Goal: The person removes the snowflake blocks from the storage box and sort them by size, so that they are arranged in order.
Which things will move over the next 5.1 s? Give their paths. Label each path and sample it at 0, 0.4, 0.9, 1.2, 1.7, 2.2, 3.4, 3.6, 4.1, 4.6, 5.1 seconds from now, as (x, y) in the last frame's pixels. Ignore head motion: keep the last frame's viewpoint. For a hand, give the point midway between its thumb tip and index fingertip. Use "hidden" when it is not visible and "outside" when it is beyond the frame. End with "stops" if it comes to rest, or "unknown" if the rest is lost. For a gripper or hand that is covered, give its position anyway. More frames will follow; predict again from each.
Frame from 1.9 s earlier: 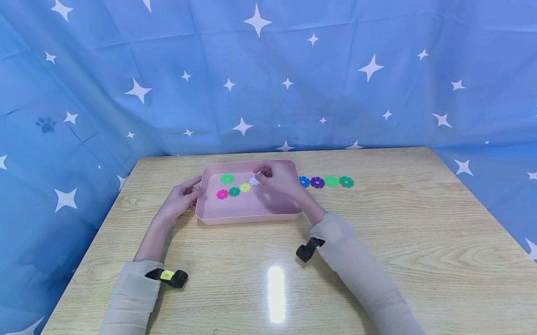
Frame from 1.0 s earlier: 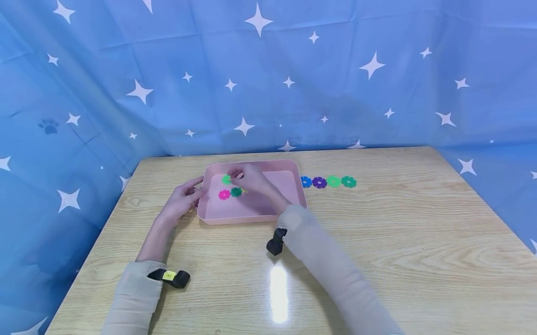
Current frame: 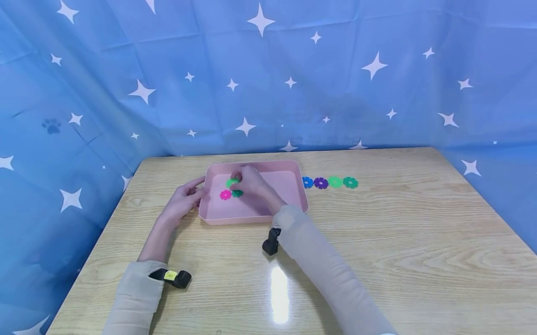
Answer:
large light green snowflake block: (232, 183) (233, 184) (234, 182) (236, 179) (246, 172) (266, 164) (333, 160) (346, 163) (365, 174) (368, 180) (365, 182)
right hand: (237, 184) (237, 185) (239, 177) (242, 174) (253, 166) (274, 159) (342, 155) (355, 157) (374, 170) (377, 177) (376, 179)

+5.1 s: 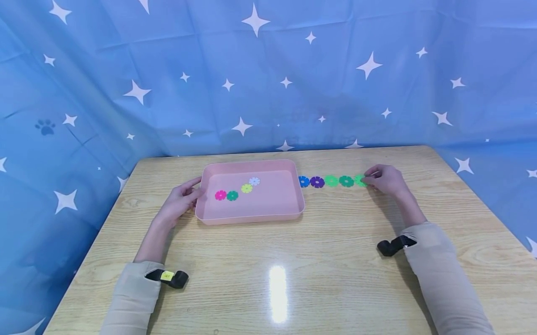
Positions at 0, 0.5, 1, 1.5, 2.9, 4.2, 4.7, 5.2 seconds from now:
small white snowflake block: (254, 181) (254, 181) (254, 181) (254, 181) (254, 181) (257, 180) (269, 171) (291, 165)
right hand: (372, 178) (371, 175) (357, 170) (338, 167) (268, 177) (264, 178) (276, 170) (298, 163)

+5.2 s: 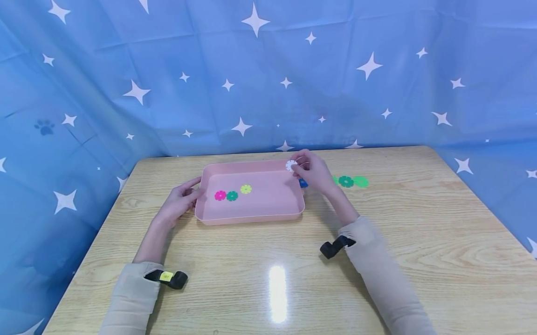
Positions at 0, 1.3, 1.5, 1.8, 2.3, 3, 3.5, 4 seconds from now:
small white snowflake block: (291, 166) (361, 168) (369, 171) (376, 177) (375, 179) stops
right hand: (298, 163) (368, 165) (377, 168) (384, 174) (385, 178) (382, 172) (367, 168) (341, 168)

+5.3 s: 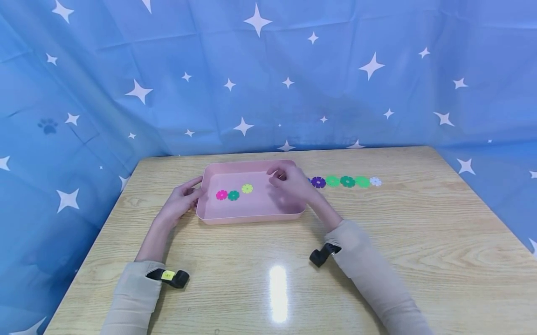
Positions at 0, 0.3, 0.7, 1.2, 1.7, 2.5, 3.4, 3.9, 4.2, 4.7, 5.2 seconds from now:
small yellow snowflake block: (248, 188) (248, 188) (248, 188) (246, 189) (247, 189) (268, 174) (332, 166) (361, 169) (377, 172) (388, 180) (387, 181)
right hand: (275, 177) (267, 180) (256, 183) (252, 188) (253, 189) (275, 172) (340, 164) (368, 164) (385, 168) (398, 177) (396, 178)

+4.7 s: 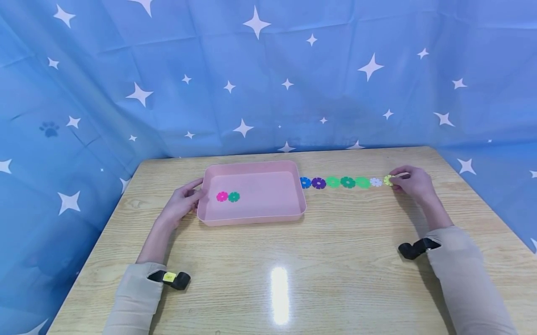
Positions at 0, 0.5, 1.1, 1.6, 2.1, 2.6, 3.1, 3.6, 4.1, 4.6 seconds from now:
small dark green snowflake block: (234, 196) (234, 196) (234, 196) (234, 196) (234, 196) (234, 196) (234, 196) (235, 197) (243, 186) (268, 172)
right hand: (398, 177) (396, 178) (371, 166) (327, 163) (288, 172) (262, 184) (242, 191) (241, 196) (249, 184) (273, 170)

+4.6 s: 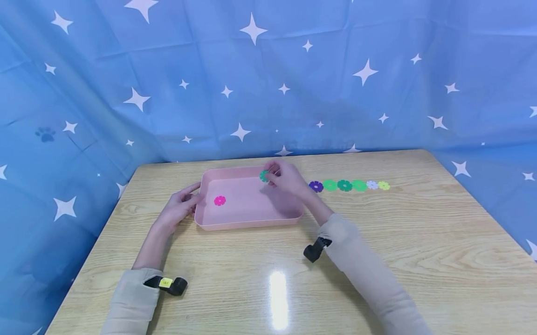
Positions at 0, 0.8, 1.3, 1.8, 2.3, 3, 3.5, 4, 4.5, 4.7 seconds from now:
small dark green snowflake block: (265, 176) (314, 168) (350, 173) (380, 177) (396, 183) stops
right hand: (271, 174) (322, 165) (357, 169) (388, 172) (405, 179) (405, 180) (389, 170) (349, 165) (310, 169) (296, 171)

